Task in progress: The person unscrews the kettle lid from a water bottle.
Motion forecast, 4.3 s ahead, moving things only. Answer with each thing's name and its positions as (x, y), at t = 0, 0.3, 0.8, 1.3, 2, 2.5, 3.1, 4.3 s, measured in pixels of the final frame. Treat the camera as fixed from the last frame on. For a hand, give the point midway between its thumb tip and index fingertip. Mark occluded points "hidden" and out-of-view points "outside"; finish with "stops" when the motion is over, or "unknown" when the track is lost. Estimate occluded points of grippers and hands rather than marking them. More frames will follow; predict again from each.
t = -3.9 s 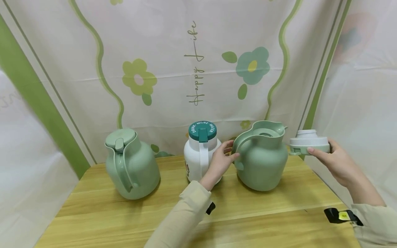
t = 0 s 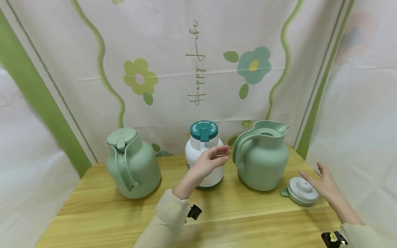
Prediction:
left hand: (229, 153) (215, 151) (197, 152) (199, 154) (200, 154) (200, 153) (197, 156) (189, 162)
right hand: (314, 167) (305, 153) (285, 131) (246, 121) (205, 133) stops

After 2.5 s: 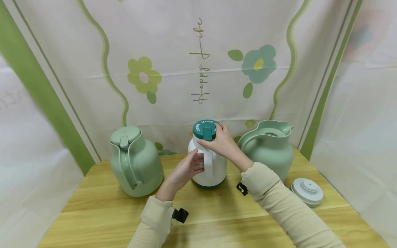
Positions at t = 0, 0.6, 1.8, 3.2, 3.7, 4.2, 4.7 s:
left hand: (204, 153) (200, 156) (192, 161) (178, 151) (177, 148) stops

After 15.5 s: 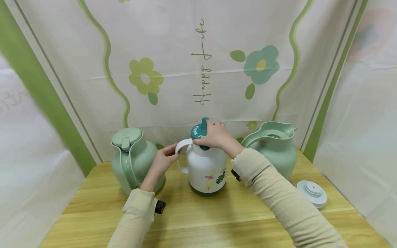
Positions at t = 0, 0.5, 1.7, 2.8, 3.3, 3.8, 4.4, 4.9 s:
right hand: (201, 131) (199, 133) (200, 132) (199, 134) (199, 132) (203, 132) (207, 135) (209, 129)

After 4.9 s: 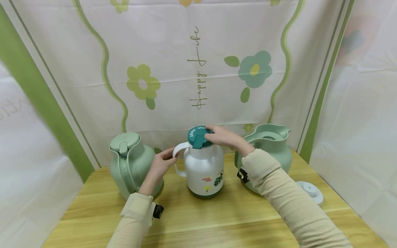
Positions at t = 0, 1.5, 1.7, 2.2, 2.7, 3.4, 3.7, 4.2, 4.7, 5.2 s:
right hand: (205, 131) (197, 133) (197, 133) (198, 135) (200, 135) (196, 135) stops

